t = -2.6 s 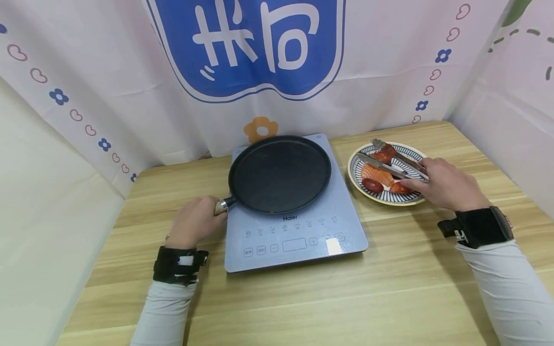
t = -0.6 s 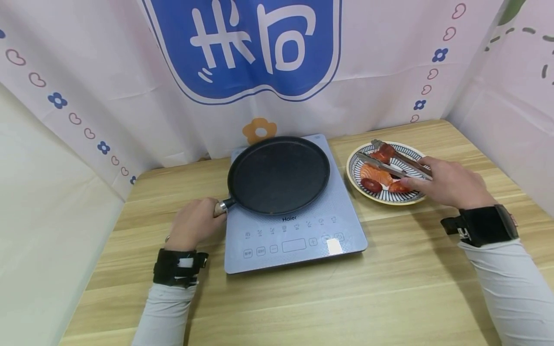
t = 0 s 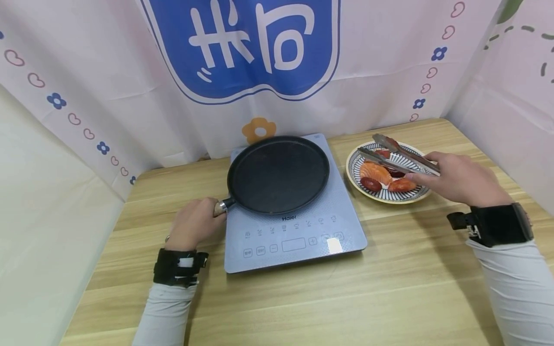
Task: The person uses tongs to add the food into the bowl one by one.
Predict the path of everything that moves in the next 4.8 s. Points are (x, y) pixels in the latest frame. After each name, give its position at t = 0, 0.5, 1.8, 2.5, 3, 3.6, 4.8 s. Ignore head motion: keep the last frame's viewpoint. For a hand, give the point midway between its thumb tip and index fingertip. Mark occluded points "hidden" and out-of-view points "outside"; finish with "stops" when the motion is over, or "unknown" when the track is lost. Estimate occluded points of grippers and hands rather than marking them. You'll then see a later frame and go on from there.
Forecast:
metal tongs with red handle: (428, 169) (433, 171) (442, 188) (440, 195) (440, 198) stops
right hand: (408, 169) (409, 172) (418, 195) (417, 201) stops

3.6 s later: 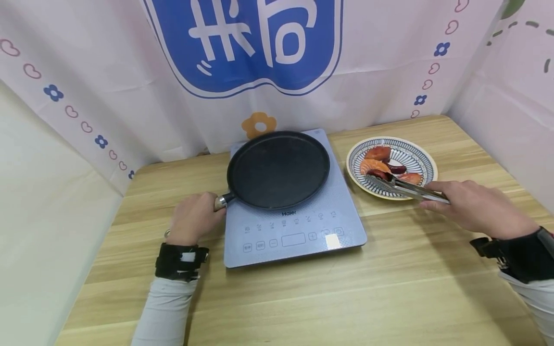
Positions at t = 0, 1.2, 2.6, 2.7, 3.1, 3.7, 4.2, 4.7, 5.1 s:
metal tongs with red handle: (439, 197) (438, 198) (439, 198) (440, 198) (443, 197) (445, 195) (448, 193) (447, 189) (441, 185)
round red food slice: (375, 176) (376, 176) (376, 176) (377, 175) (378, 173) (380, 169) (383, 166) (379, 162) (371, 159)
right hand: (413, 198) (413, 198) (415, 196) (416, 195) (418, 195) (421, 193) (424, 195) (423, 191) (417, 188)

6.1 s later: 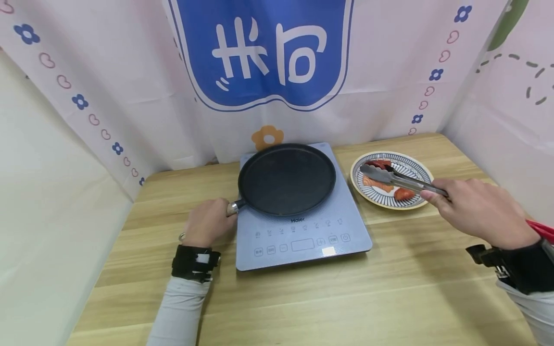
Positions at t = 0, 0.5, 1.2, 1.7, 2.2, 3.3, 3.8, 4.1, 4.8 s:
metal tongs with red handle: (441, 191) (432, 187) (408, 180) (393, 179) (376, 180) (359, 186) stops
round red food slice: (373, 165) (364, 161) (342, 157) (327, 157) (316, 161) (306, 173) stops
right hand: (416, 192) (410, 192) (388, 189) (367, 185) (356, 185) (341, 191) stops

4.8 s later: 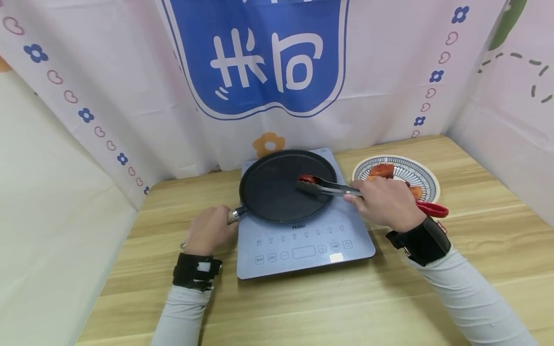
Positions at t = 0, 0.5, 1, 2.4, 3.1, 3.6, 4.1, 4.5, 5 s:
metal tongs with red handle: (359, 192) (360, 191) (361, 190) (367, 184) (375, 182) (389, 176) (408, 176) (440, 180) (452, 190)
right hand: (340, 194) (345, 195) (345, 192) (352, 189) (359, 183) (366, 182) (389, 184) (417, 182) (429, 191)

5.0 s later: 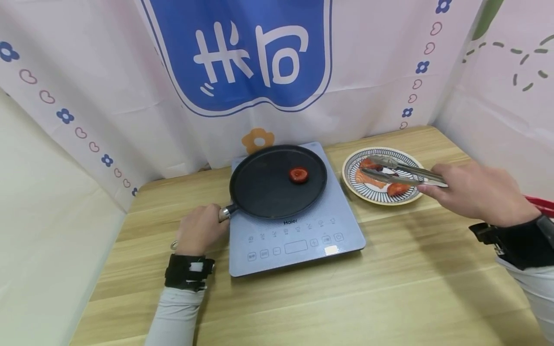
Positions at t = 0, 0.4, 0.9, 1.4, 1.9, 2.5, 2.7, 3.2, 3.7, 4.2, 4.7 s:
metal tongs with red handle: (438, 181) (438, 186) (436, 188) (435, 188) (430, 187) (420, 186) (416, 187) (417, 189) (420, 192) (422, 193) (424, 191)
right hand: (416, 182) (416, 187) (419, 190) (420, 191) (418, 192) (406, 191) (403, 192) stops

